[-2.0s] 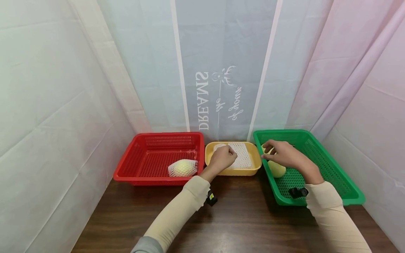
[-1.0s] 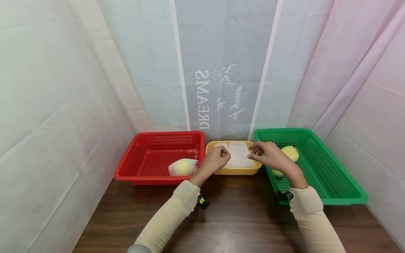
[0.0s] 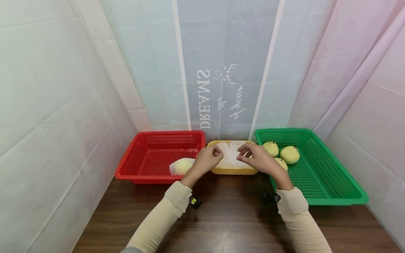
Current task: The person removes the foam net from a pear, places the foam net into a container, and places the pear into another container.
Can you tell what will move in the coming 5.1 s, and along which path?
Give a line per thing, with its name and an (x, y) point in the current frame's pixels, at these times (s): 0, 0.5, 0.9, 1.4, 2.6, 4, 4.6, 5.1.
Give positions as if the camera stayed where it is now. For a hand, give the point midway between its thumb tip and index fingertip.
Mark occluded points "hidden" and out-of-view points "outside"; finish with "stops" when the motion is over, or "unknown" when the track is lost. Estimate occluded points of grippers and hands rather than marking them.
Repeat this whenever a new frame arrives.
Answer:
white foam net: (183, 167) (183, 167) (183, 167) (183, 167) (183, 167) (192, 166) stops
left hand: (225, 155) (221, 155) (218, 155) (214, 155) (202, 157) (194, 167) stops
right hand: (241, 156) (236, 156) (232, 156) (226, 156) (211, 158) (205, 157) stops

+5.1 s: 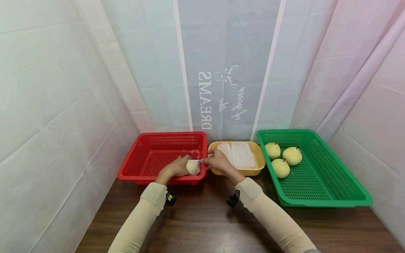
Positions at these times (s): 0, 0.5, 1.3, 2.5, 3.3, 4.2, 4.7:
yellow pear: (190, 167) (190, 167) (190, 164) (188, 157) (188, 154) (189, 151) (191, 152)
white foam net: (193, 167) (193, 166) (193, 165) (191, 158) (191, 154) stops
left hand: (194, 167) (195, 168) (196, 166) (193, 159) (193, 155) (196, 151) (197, 151)

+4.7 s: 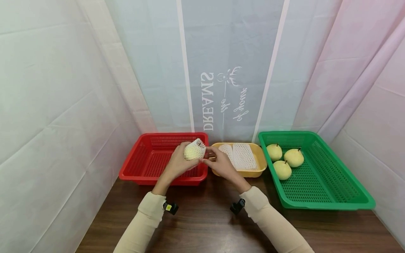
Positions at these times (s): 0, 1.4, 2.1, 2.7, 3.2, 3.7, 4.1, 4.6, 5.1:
yellow pear: (192, 153) (206, 156) (216, 163) (223, 172) (226, 180) (224, 189) (223, 191) stops
white foam net: (195, 151) (206, 155) (216, 162) (223, 172) (226, 180) (224, 189) (223, 191) stops
left hand: (199, 152) (210, 155) (220, 163) (226, 172) (230, 180) (230, 188) (229, 190) stops
right hand: (205, 155) (215, 158) (225, 165) (231, 173) (234, 182) (232, 191) (231, 193) (230, 191) (230, 184)

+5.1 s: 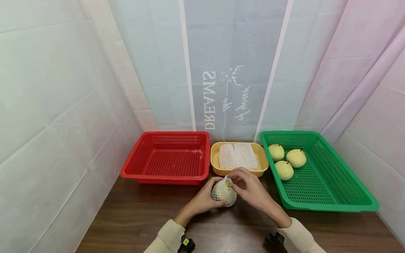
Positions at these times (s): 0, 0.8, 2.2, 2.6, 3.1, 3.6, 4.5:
yellow pear: (224, 193) (224, 194) (225, 194) (225, 193) (226, 189) (228, 186) (230, 183)
left hand: (229, 193) (229, 193) (225, 194) (224, 194) (223, 193) (221, 194) (220, 194)
right hand: (231, 184) (232, 189) (229, 194) (229, 194) (229, 191) (229, 188) (229, 185)

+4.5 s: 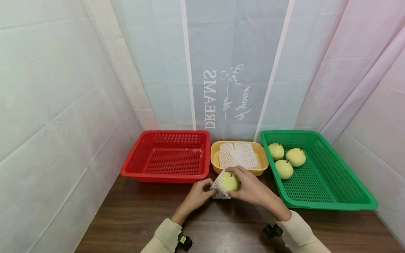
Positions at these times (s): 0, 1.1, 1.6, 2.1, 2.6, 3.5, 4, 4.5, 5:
yellow pear: (230, 181) (234, 176) (237, 173) (243, 169) (248, 165) (256, 160) (260, 158) (263, 156) (267, 155)
white foam net: (220, 187) (222, 187) (222, 186) (223, 183) (224, 180) (230, 176) (233, 173) (233, 169) (235, 166)
left hand: (220, 193) (220, 194) (218, 194) (217, 190) (220, 187) (227, 184) (231, 181) (232, 177) (234, 174)
right hand: (230, 184) (235, 178) (239, 173) (244, 169) (250, 164) (258, 159) (262, 157) (265, 155) (270, 153)

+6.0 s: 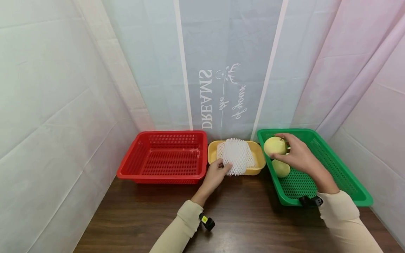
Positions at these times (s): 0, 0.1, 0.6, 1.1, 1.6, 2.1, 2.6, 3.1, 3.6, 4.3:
yellow pear: (275, 148) (276, 148) (281, 147) (286, 146) (289, 147) (292, 150) (295, 154) (297, 157) (299, 161) (299, 166)
white foam net: (235, 157) (235, 156) (234, 154) (235, 151) (233, 149) (232, 148) (230, 149) stops
left hand: (234, 167) (234, 166) (233, 162) (233, 161) (232, 156) (231, 156) (228, 153) (226, 151) (230, 156) (235, 156)
right hand: (277, 146) (278, 145) (283, 144) (288, 144) (293, 144) (296, 146) (301, 150) (303, 154) (303, 159) (304, 165)

